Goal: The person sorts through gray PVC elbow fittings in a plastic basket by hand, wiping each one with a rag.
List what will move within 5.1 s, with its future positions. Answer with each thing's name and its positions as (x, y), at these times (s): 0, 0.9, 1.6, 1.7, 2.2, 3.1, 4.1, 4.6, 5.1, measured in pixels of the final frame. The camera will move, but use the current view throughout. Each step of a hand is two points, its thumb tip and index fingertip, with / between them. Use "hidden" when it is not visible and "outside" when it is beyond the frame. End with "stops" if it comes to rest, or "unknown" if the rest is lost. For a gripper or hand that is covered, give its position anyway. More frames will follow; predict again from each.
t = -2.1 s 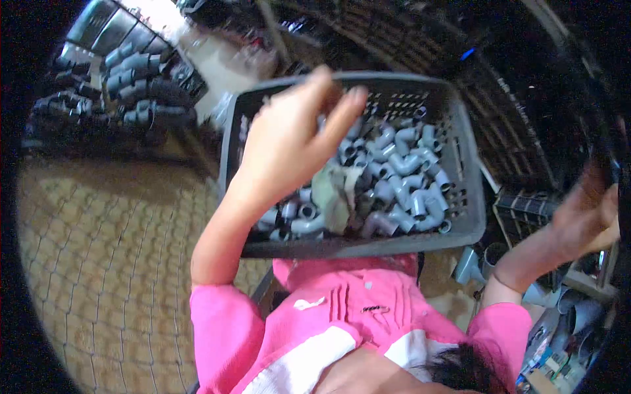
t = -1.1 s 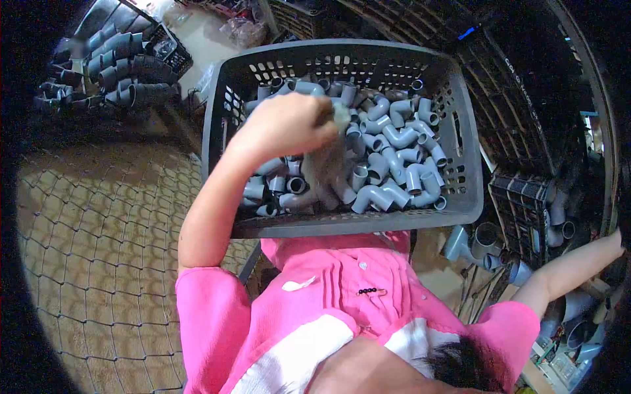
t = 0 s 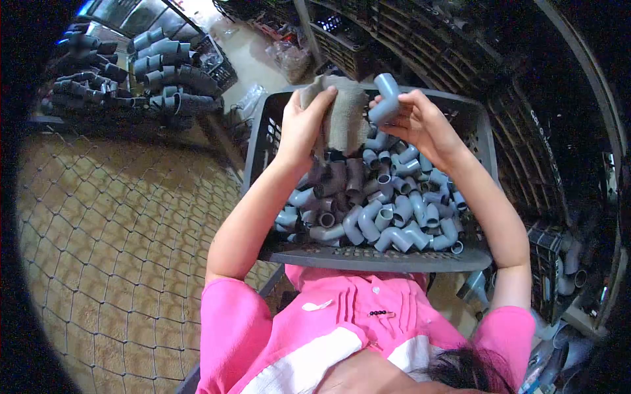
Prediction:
gray-green rag: (340, 113) (325, 115) (368, 94) (379, 112) (387, 117) (400, 133) (398, 136) (387, 122) (385, 126)
gray PVC elbow fitting: (387, 99) (405, 94) (392, 103) (386, 94) (399, 105) (397, 102) (394, 105) (402, 105) (400, 110)
left hand: (331, 87)/(331, 88) (315, 76)/(331, 85) (359, 122)/(376, 86) (364, 138)/(388, 106) (364, 138)/(399, 107) (370, 147)/(393, 130) (369, 147)/(406, 132) (368, 133)/(404, 117) (364, 140)/(404, 121)
right hand: (401, 92)/(376, 97) (422, 88)/(389, 92) (397, 110)/(384, 86) (394, 119)/(384, 85) (396, 134)/(392, 83) (414, 100)/(392, 94) (415, 109)/(393, 97) (419, 106)/(393, 99) (408, 113)/(387, 104)

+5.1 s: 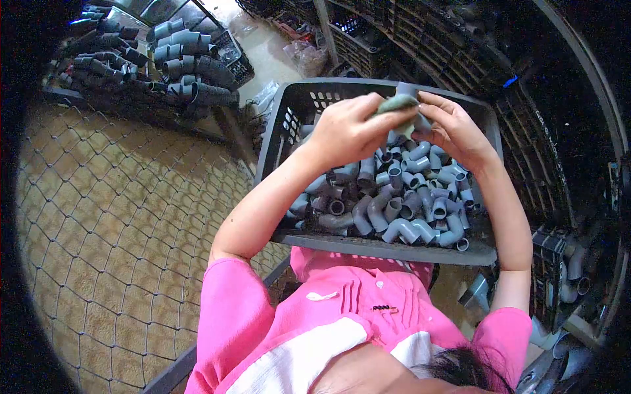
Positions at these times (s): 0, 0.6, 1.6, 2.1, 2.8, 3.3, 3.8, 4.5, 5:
gray-green rag: (398, 110) (392, 93) (402, 116) (402, 109) (406, 112) (412, 131) (408, 133) (412, 137) (422, 133)
gray PVC elbow fitting: (412, 101) (414, 104) (405, 95) (413, 112) (410, 94) (480, 77) hidden hidden hidden
left hand: (378, 127)/(416, 109) (384, 119)/(407, 88) (380, 130)/(418, 109) (384, 128)/(413, 99) (390, 131)/(421, 106) (391, 147)/(426, 127) (389, 155)/(426, 135) (386, 154)/(423, 138) (423, 141)/(419, 119)
right hand: (420, 104)/(401, 95) (418, 97)/(406, 79) (420, 102)/(402, 93) (422, 95)/(397, 98) (424, 85)/(394, 97) (507, 65)/(477, 51) unknown

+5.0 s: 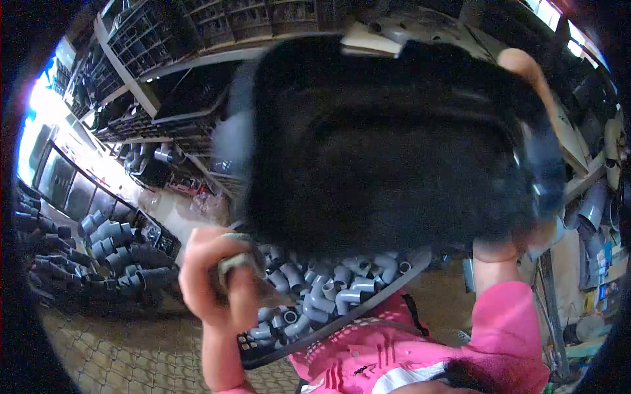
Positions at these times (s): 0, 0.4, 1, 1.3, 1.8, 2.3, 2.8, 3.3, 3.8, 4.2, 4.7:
gray-green rag: (240, 264) hidden hidden hidden hidden hidden hidden hidden hidden (178, 224) (221, 236)
black plastic cover: (394, 148) (348, 220) hidden hidden hidden hidden hidden hidden hidden (313, 203) hidden
left hand: (236, 271)/(239, 256) (272, 244)/(268, 222) (303, 215)/(292, 196) (310, 213)/(296, 190) (307, 214)/(287, 187) (307, 213)/(281, 179) (306, 207)/(274, 168) (295, 210)/(250, 168) (238, 238)/(162, 200) (211, 219)/(152, 193) (222, 220)/(215, 212)
right hand: (472, 164)/(460, 63) (422, 196)/(424, 127) (506, 125)/(530, 93) (501, 114)/(514, 87) (495, 110)/(508, 84) (489, 104)/(501, 80) (484, 98)/(496, 76) (480, 92)/(491, 73) (338, 195)/(336, 152) (374, 148)/(379, 105) (534, 94)/(548, 87)

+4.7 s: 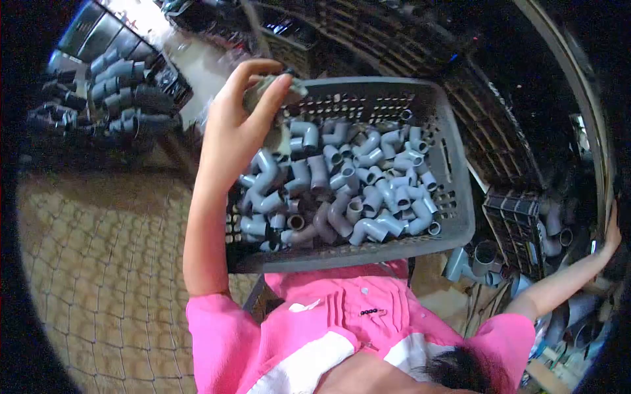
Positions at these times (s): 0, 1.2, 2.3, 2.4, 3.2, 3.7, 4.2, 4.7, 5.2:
gray-green rag: (272, 103) (292, 148) (320, 165) (343, 159) (370, 140) (385, 156) (399, 141) (399, 143) (388, 128)
gray PVC elbow fitting: hidden (314, 135) (344, 144) (349, 140) (381, 139) (393, 123) (399, 121) (388, 130) (392, 139)
left hand: (285, 83)/(277, 70) (290, 138)/(285, 115) (310, 185)/(327, 162) (322, 171)/(347, 146) (346, 151)/(370, 131) (361, 162)/(398, 153) (376, 151)/(404, 129) (382, 158)/(397, 136) (375, 145)/(389, 118)
right hand: (606, 186)/(616, 195) (301, 160)/(300, 144) (347, 149)/(334, 129) (361, 136)/(335, 132) (395, 116)/(368, 127) (410, 97)/(380, 102) (409, 102)/(378, 113) (407, 107)/(377, 121) (409, 105)/(378, 126)

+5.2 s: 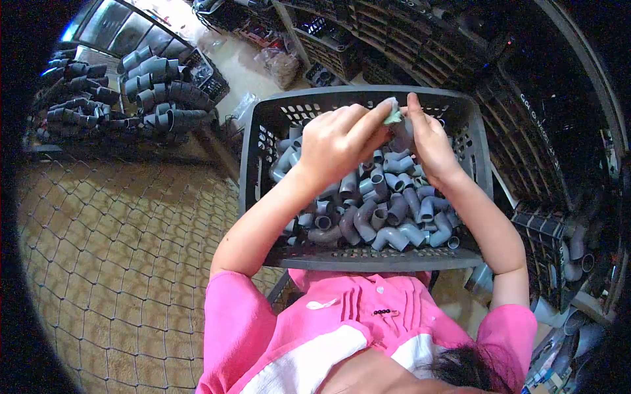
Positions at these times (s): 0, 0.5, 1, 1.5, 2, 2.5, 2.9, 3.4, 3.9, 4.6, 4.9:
gray-green rag: (391, 115) (402, 120) (406, 125) (399, 117) (396, 113) (394, 112) (398, 114) (406, 123) (396, 106) (400, 116) (390, 103)
gray PVC elbow fitting: (399, 128) (401, 106) (411, 108) (402, 108) (397, 111) (397, 111) (399, 116) (400, 103) (407, 109) (391, 98) (385, 94)
left hand: (380, 133)/(390, 105) (384, 134)/(400, 114) (386, 138)/(407, 113) (381, 131)/(399, 103) (383, 127)/(396, 100) (379, 123)/(391, 103) (382, 125)/(392, 109) (392, 140)/(405, 126) (380, 119)/(391, 101) (390, 130)/(401, 109) (387, 120)/(389, 96)
right hand: (414, 94)/(387, 115) (416, 92)/(392, 110) (421, 90)/(403, 104) (410, 100)/(394, 105) (405, 109)/(387, 106) (406, 111)/(387, 103) (408, 117)/(388, 97) (414, 102)/(400, 84) (415, 98)/(393, 94) (413, 104)/(393, 96) (400, 118)/(399, 82)

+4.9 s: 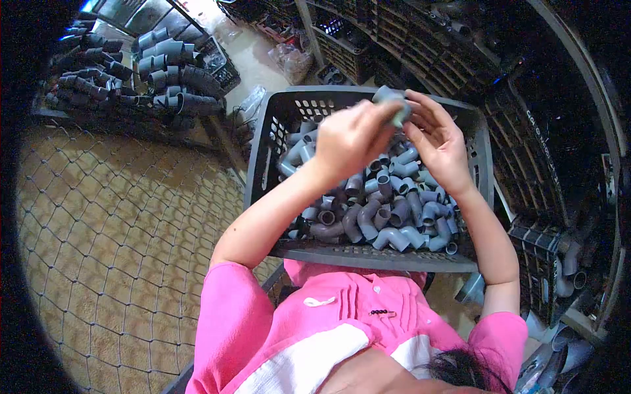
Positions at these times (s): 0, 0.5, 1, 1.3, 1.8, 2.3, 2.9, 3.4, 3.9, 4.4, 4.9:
gray-green rag: (397, 111) (412, 130) (408, 121) (413, 117) (410, 111) (419, 107) (403, 77) (412, 92) (429, 101) stops
gray PVC elbow fitting: (393, 101) (398, 105) (400, 108) (420, 101) hidden hidden hidden hidden hidden hidden hidden
gray PVC elbow fitting: hidden hidden hidden hidden hidden hidden (425, 142) (422, 94) (423, 95) (430, 91) (431, 86)
left hand: (393, 127)/(397, 104) (403, 140)/(417, 119) (391, 133)/(412, 116) (388, 127)/(414, 111) (393, 122)/(414, 107) (403, 113)/(425, 99) (397, 87)/(404, 69) (400, 103)/(410, 86) (414, 112)/(433, 94) (415, 117)/(438, 100) (417, 117)/(434, 100)
right hand: (406, 126)/(408, 92) (414, 131)/(414, 89) (415, 121)/(406, 97) (440, 110)/(425, 88) unknown

